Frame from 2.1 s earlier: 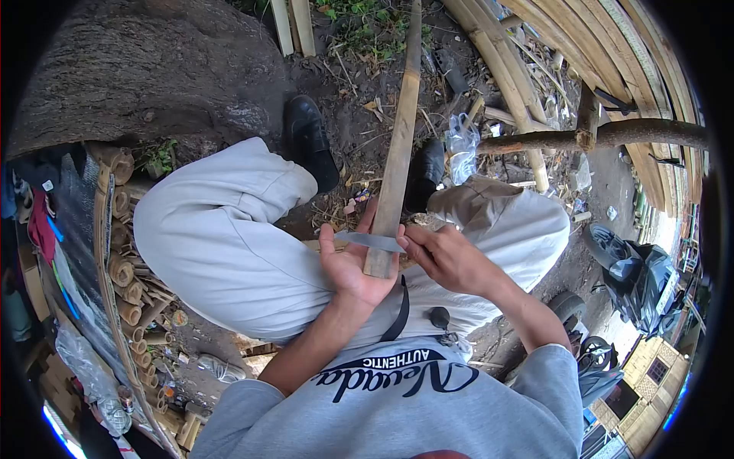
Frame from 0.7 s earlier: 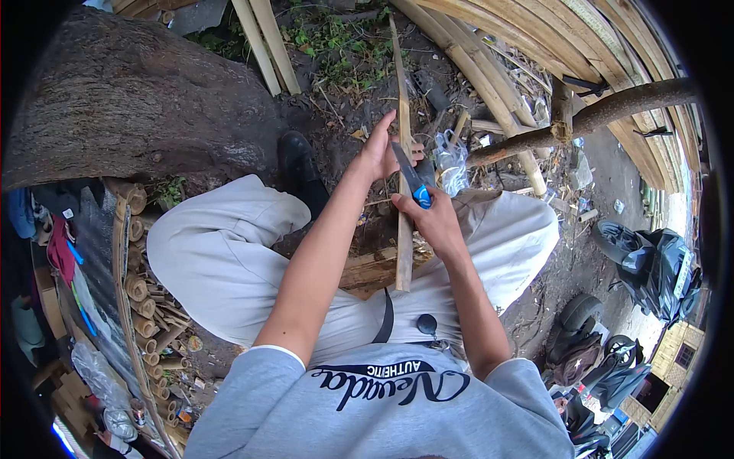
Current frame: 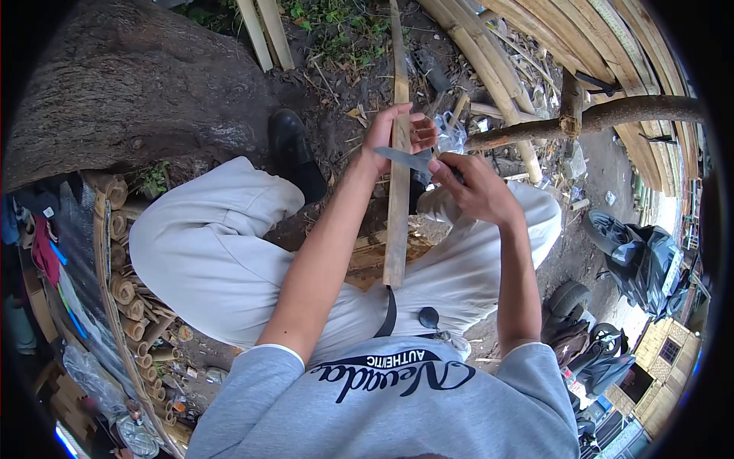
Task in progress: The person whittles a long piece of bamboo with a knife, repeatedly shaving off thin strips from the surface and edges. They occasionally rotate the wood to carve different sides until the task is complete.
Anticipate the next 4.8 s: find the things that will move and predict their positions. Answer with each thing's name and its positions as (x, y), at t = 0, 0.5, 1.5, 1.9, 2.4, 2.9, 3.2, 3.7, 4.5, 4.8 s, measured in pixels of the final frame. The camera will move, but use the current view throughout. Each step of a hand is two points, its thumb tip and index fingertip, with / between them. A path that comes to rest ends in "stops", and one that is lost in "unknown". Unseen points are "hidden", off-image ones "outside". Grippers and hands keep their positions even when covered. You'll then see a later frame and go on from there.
long bamboo strip: (400, 138) (402, 142) (399, 145) (394, 146) (398, 148) (391, 150) (390, 146) (394, 141) (399, 140) (399, 136)
knife with blue handle: (420, 163) (415, 207) (411, 193) (405, 222) (400, 242) (390, 267) (391, 266) (409, 223) (411, 234) (410, 273)
left hand: (406, 102)/(424, 112) (409, 103)/(416, 118) (408, 100)/(413, 114) (406, 100)/(410, 115) (408, 102)/(412, 117) (403, 102)/(407, 116) (403, 99)/(409, 114) stops
right hand: (432, 162)/(441, 175) (428, 200)/(437, 203) (422, 201)/(428, 205) (418, 224)/(427, 226) (414, 243)/(427, 246) (406, 267)/(415, 266) (409, 256)/(419, 258) (421, 228)/(431, 232) (420, 240)/(432, 243) (426, 270)/(437, 272)

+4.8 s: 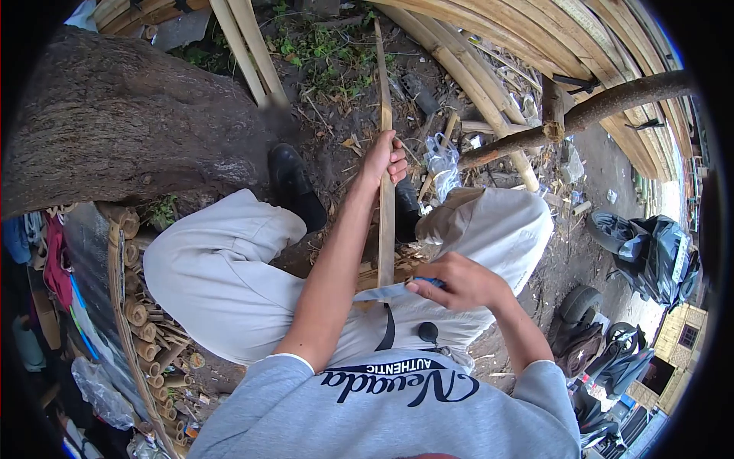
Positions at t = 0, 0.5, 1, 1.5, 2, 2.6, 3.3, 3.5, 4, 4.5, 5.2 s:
long bamboo strip: (387, 163) (387, 163) (384, 164) (383, 163) (386, 165) (385, 164) (382, 154) (380, 155) (379, 148) (378, 136) (376, 138)
knife with blue handle: (399, 289) (392, 276) (394, 257) (391, 263) (391, 275) (398, 291) (406, 180) (400, 190) (399, 140) (388, 149) (381, 131)
left hand: (393, 130)/(399, 143) (391, 128)/(398, 143) (390, 129)/(397, 143) (391, 128)/(398, 142) (391, 132)/(399, 147) (390, 130)/(398, 145) (370, 122)/(403, 132) (362, 135)/(394, 136) (375, 143)/(394, 155) (390, 160)/(393, 163) (382, 152)/(396, 162)
right hand: (413, 285)/(425, 286) (403, 270)/(414, 273) (410, 248)/(419, 254) (403, 263)/(413, 269) (405, 268)/(416, 270) (410, 289)/(420, 286) (424, 187)/(421, 197) (417, 194)/(423, 205) (410, 144)/(428, 152) (392, 150)/(407, 154) (391, 134)/(409, 137)

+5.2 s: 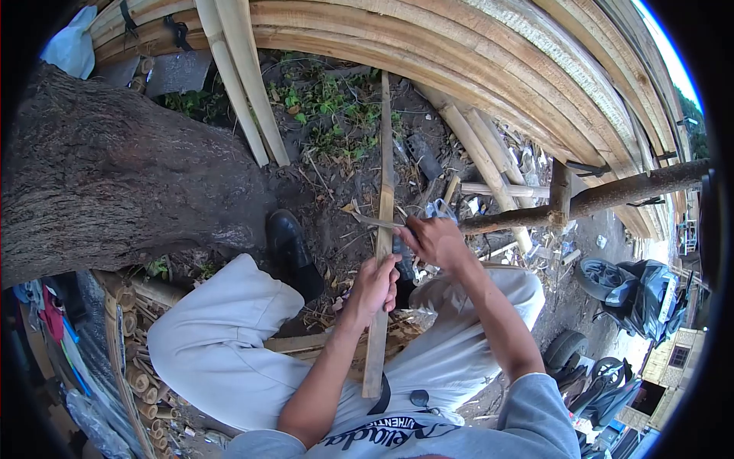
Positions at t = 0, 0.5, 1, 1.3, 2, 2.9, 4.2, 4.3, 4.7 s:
long bamboo strip: (384, 235) (381, 242) (385, 241) (402, 242) (403, 242) (383, 241) stops
knife with blue handle: (390, 226) (387, 249) (398, 206) (391, 221) (403, 227) (383, 235) (395, 199) stops
left hand: (390, 253)/(402, 260) (399, 271)/(401, 267) (402, 266)/(402, 259) (419, 265)/(417, 267) (417, 262)/(420, 260) (396, 268)/(402, 262) (397, 267)/(402, 259) (396, 265)/(402, 257) (392, 267)/(397, 256)
right hand: (400, 232)/(417, 232) (398, 255)/(411, 252) (401, 210)/(413, 213) (403, 231)/(411, 227) (415, 233)/(426, 235) (391, 239)/(405, 241) (397, 203)/(406, 207) stops

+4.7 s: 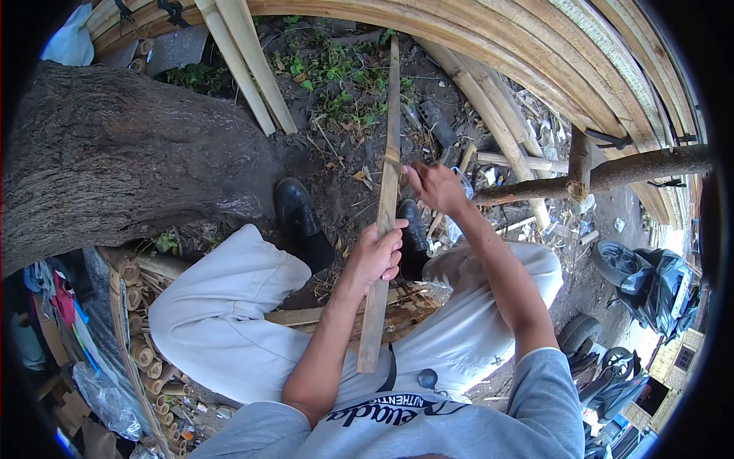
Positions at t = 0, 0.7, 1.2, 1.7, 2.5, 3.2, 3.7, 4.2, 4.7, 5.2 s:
long bamboo strip: (388, 204) (390, 207) (386, 207) (380, 221) (374, 222) (377, 225) (385, 226) (391, 242) (381, 248) (382, 253)
knife with blue handle: (401, 166) (397, 162) (399, 149) (399, 123) (394, 150) (386, 169) (409, 116) (392, 257) (378, 261) (386, 225)
left hand: (399, 233)/(405, 221) (402, 234)/(408, 227) (398, 236)/(406, 228) (385, 272)/(390, 262) (381, 270)/(390, 261) (381, 271)/(384, 260) (388, 270)/(391, 260) (398, 273)/(403, 275) (395, 278)/(398, 283) (397, 283)/(399, 272)
right hand: (405, 169)/(417, 177) (403, 167)/(420, 170) (407, 151)/(423, 155) (400, 122)/(412, 131) (396, 145)/(407, 153) (395, 174)/(412, 169) (407, 108)/(417, 114) (400, 265)/(419, 261) (388, 264)/(403, 265) (394, 236)/(414, 234)

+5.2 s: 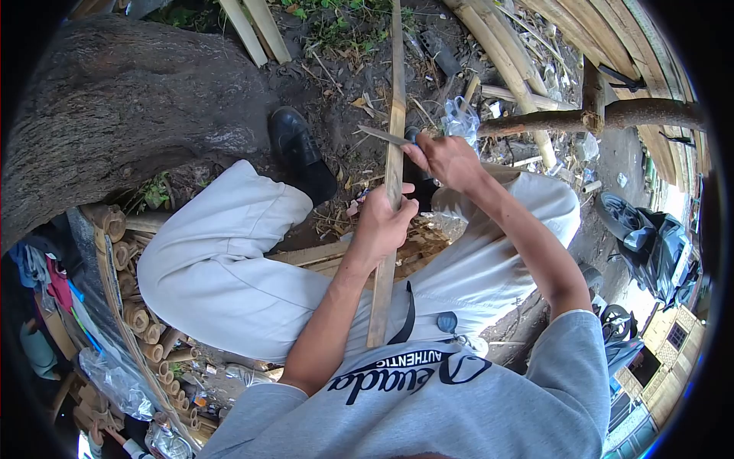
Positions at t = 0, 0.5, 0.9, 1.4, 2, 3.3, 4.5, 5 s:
long bamboo strip: (395, 168) (389, 164) (385, 166) (389, 166) (395, 166) (410, 186) (400, 175) (397, 176)
knife with blue handle: (397, 140) (379, 177) (377, 176) (413, 115) (397, 110) (409, 242) (448, 177) (393, 216)
left hand: (414, 200)/(414, 189) (410, 194)/(410, 201) (406, 195)/(409, 201) (405, 198)/(405, 188) (413, 195)/(412, 186) (433, 272)/(431, 275) (424, 255)/(423, 245) (416, 262)/(413, 249)
right hand: (406, 150)/(427, 150) (391, 182)/(413, 177) (388, 182)/(411, 176) (420, 122)/(437, 126) (408, 125)/(427, 128) (419, 252)/(443, 249) (444, 178)/(459, 191) (400, 229)/(426, 227)

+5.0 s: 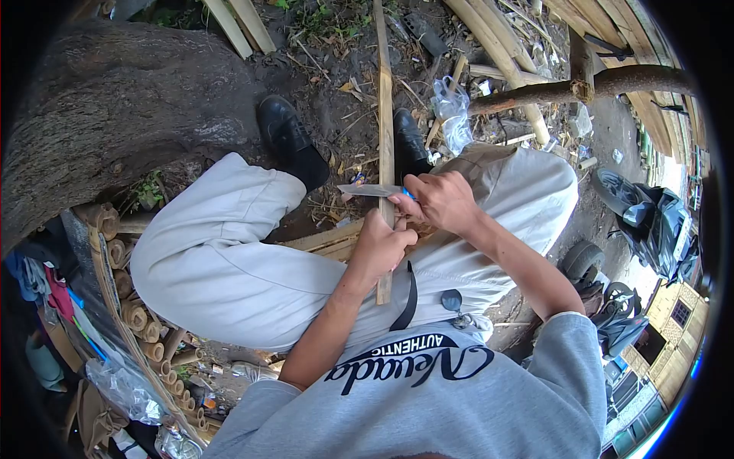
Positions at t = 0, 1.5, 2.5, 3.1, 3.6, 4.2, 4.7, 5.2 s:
long bamboo strip: (387, 149) (387, 140) (385, 143) (387, 135) (384, 131) stops
knife with blue handle: (385, 190) (419, 98) (391, 134) (390, 172) (385, 67) (385, 126) (385, 146) (389, 140)
left hand: (413, 236)/(408, 222) (415, 233)/(407, 213) (410, 237)/(409, 212) (417, 233)/(415, 212) (414, 235)/(410, 212) (415, 235)/(408, 213) (422, 232)/(416, 209) (416, 232)/(412, 214)
right hand: (394, 203)/(421, 200) (419, 89)/(432, 99) (401, 143)/(423, 147) (400, 176)/(422, 177) (392, 68)/(403, 78) (395, 134)/(416, 138) (397, 147)/(419, 152) (397, 153)/(422, 154)

